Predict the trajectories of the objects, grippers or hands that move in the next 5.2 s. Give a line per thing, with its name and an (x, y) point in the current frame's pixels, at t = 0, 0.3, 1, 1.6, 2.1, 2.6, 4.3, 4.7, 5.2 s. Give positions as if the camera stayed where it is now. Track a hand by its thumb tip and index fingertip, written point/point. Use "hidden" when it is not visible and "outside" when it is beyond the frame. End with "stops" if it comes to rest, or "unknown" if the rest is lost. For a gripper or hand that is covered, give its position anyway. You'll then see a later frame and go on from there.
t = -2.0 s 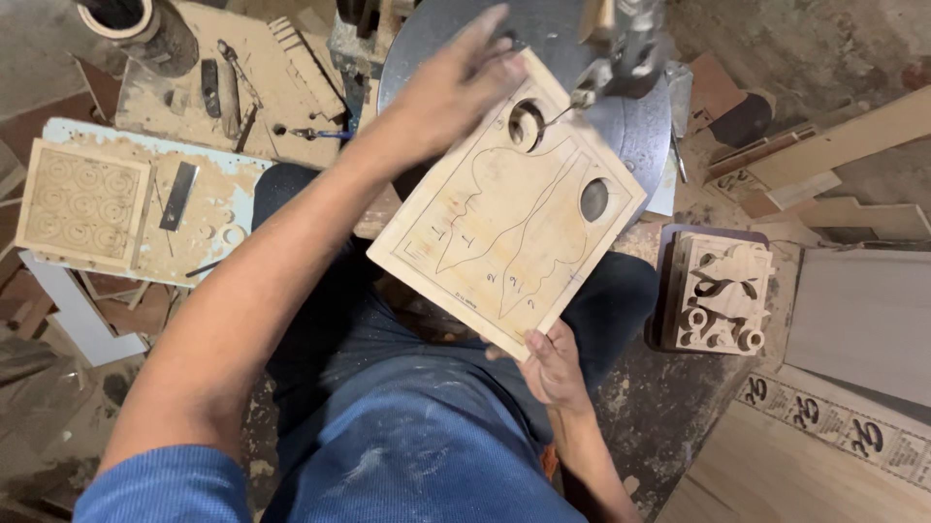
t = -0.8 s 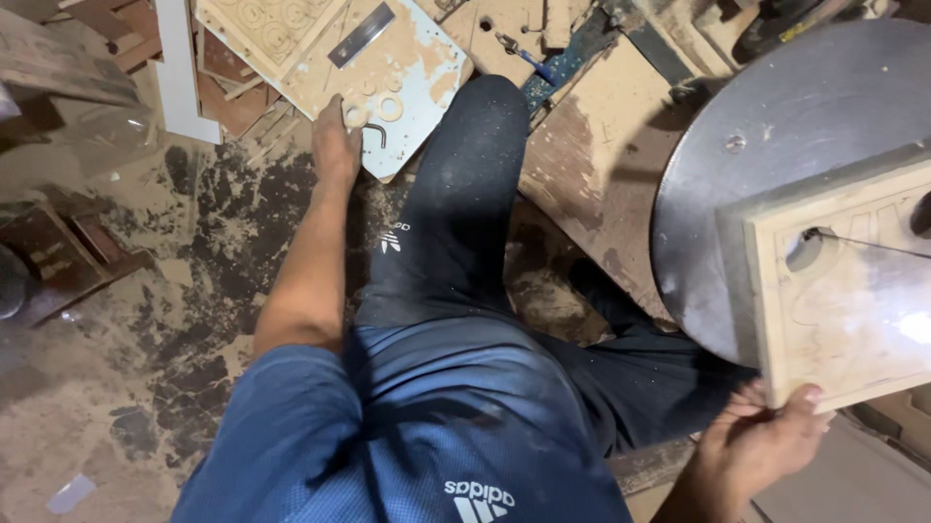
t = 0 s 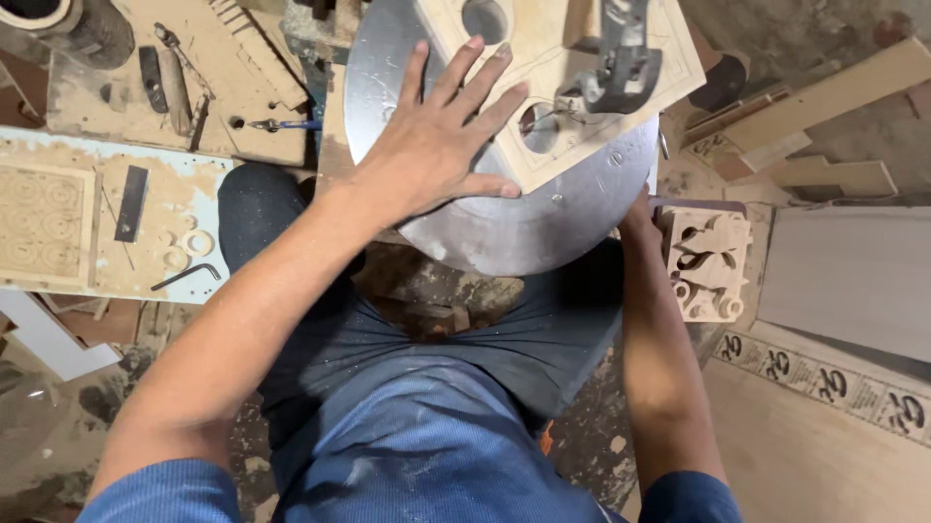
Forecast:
plywood board with drawn pattern and two round holes: (564, 51) (566, 52) (537, 71) (528, 79) (524, 77) (489, 74) (429, 144) (448, 203) (447, 201)
left hand: (515, 195)/(523, 78) (514, 181)/(512, 67) (511, 163)/(523, 86) (511, 161)/(522, 83) (515, 161)/(527, 81) (510, 159)/(516, 108) unknown
right hand: (606, 165)/(603, 152) (677, 170)/(698, 145) (526, 164)/(582, 115) (526, 165)/(580, 116) (529, 160)/(589, 116) (562, 148)/(572, 132) (566, 139)/(567, 126) (562, 140)/(574, 118) (573, 138)/(603, 109)

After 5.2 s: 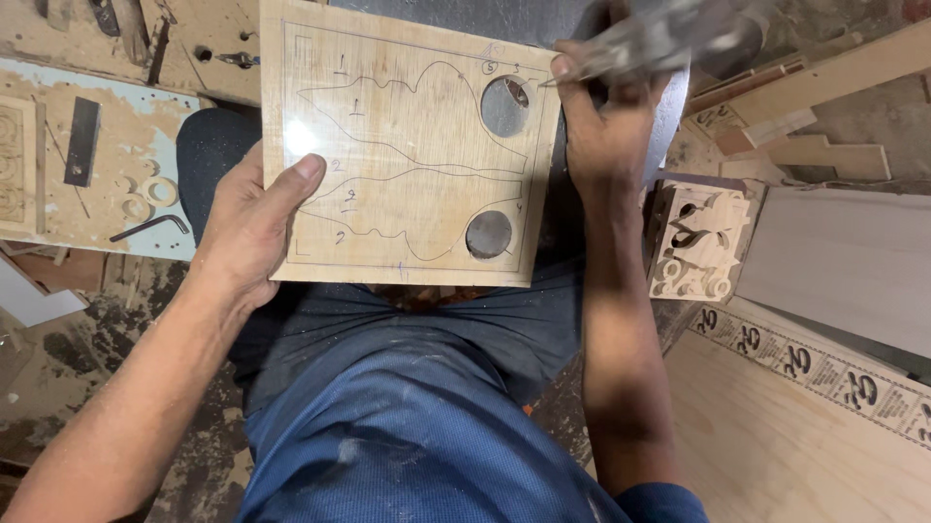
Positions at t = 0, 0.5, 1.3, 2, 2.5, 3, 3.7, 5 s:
plywood board with drawn pattern and two round holes: (410, 148) (407, 148) (397, 154) outside outside outside outside outside
right hand: (573, 63)/(614, 23) (567, 61)/(611, 10) (723, 16)/outside (535, 115)/(552, 69) (630, 56)/(628, 42) outside outside (539, 62)/(470, 25)

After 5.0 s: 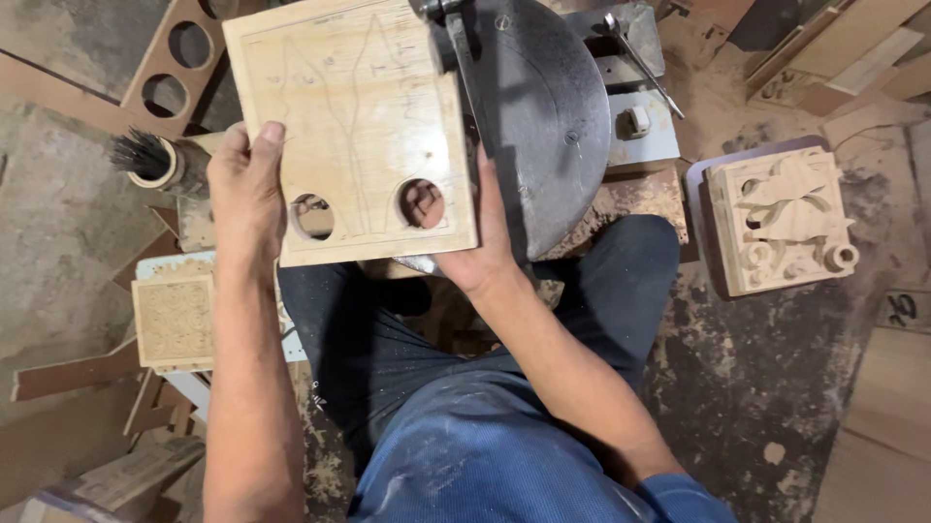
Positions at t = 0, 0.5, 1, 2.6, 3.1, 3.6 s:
plywood board with drawn pattern and two round holes: (356, 131) (380, 122) (379, 117) (409, 133) (416, 126) (401, 156)
left hand: (272, 127)/(282, 122) (295, 111)/(308, 109) (295, 111)/(303, 109) (502, 111)/(500, 73) (504, 116)/(504, 91) (349, 153)/(291, 114)
right hand: (494, 153)/(436, 150) (472, 171)/(451, 181) (442, 195)/(441, 166) outside unknown

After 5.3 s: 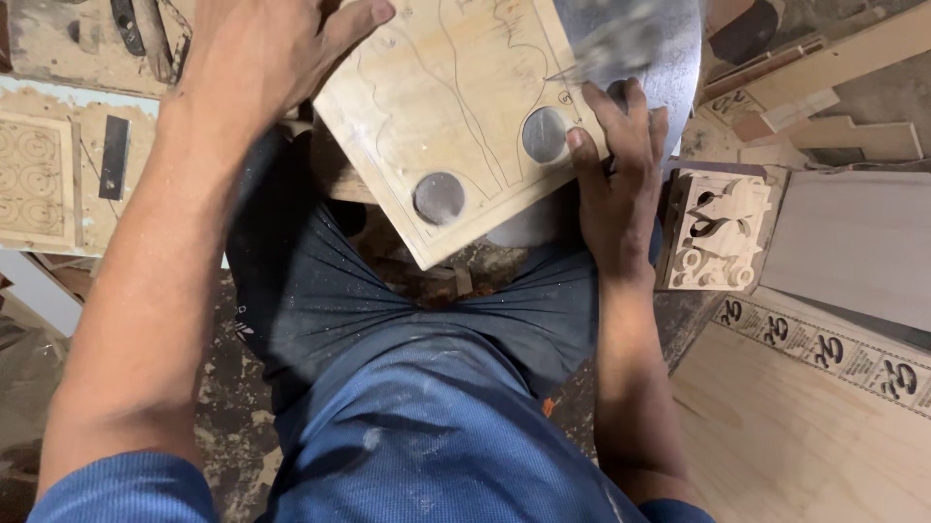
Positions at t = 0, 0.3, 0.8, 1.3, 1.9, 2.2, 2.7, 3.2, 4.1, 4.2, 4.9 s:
plywood board with drawn pattern and two round holes: (458, 94) (457, 112) (456, 111) (453, 105) (454, 109) (453, 107) (452, 107) (451, 106) (462, 115) (461, 114) (447, 123)
left hand: (378, 24)/outside (373, 52)/outside (379, 45)/outside (375, 33)/(346, 13) (373, 42)/(351, 13) (374, 38)/(353, 10) (375, 37)/(353, 9) (371, 36)/(347, 11) (367, 55)/outside (367, 55)/outside (370, 92)/outside
right hand: (575, 133)/(587, 97) (570, 147)/(594, 96) (562, 165)/(597, 107) (561, 163)/(597, 107) (564, 164)/(597, 106) (563, 164)/(600, 106) (563, 166)/(600, 109) (563, 163)/(600, 105) (573, 148)/(594, 94) (571, 152)/(593, 94) (570, 142)/(590, 85)

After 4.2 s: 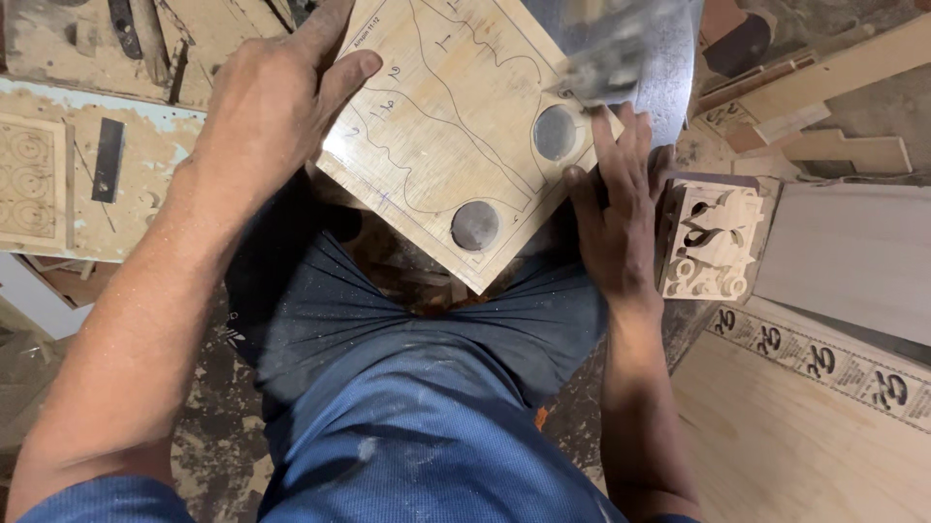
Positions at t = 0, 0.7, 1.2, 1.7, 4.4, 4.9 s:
plywood board with drawn pattern and two round holes: (463, 128) (448, 137) (453, 131) (460, 129) (476, 65) (477, 95)
left hand: (369, 65)/outside (371, 104)/outside (372, 97)/(343, 2) (375, 102)/(335, 12) unknown
right hand: (572, 169)/(596, 112) (572, 160)/(595, 103) (578, 145)/(596, 91) (581, 141)/(598, 85) (585, 142)/(625, 95) (590, 129)/(615, 102)

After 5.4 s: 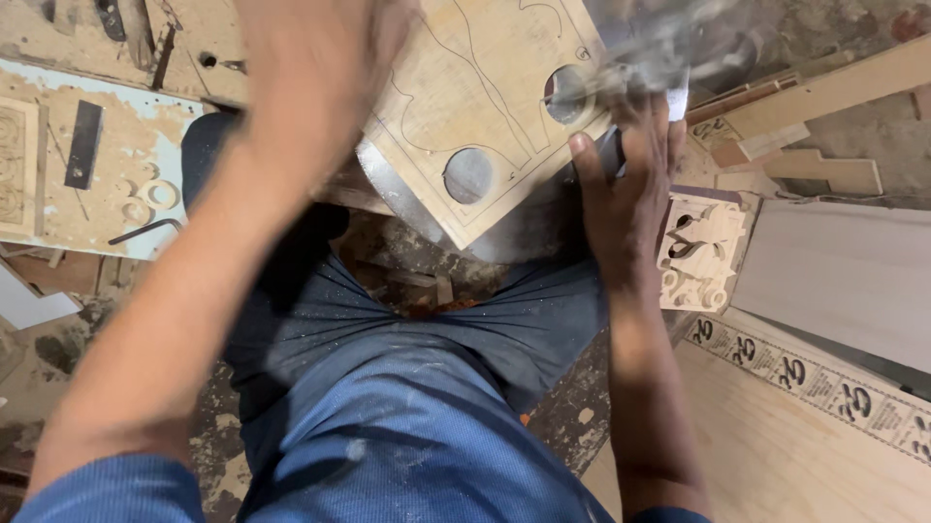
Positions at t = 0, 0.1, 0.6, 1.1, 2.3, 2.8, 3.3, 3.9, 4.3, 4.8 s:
plywood board with drawn pattern and two round holes: (473, 70) (458, 61) (469, 55) (488, 52) (464, 20) (477, 37) (491, 45) (475, 38) (464, 72) (417, 150)
right hand: (578, 144)/(613, 115) (576, 146)/(617, 108) (591, 132)/(615, 111) (588, 143)/(620, 123) (584, 130)/(621, 106) (579, 141)/(631, 108) (577, 151)/(626, 127) (526, 163)/(590, 122) (530, 156)/(563, 110) (560, 137)/(560, 119)

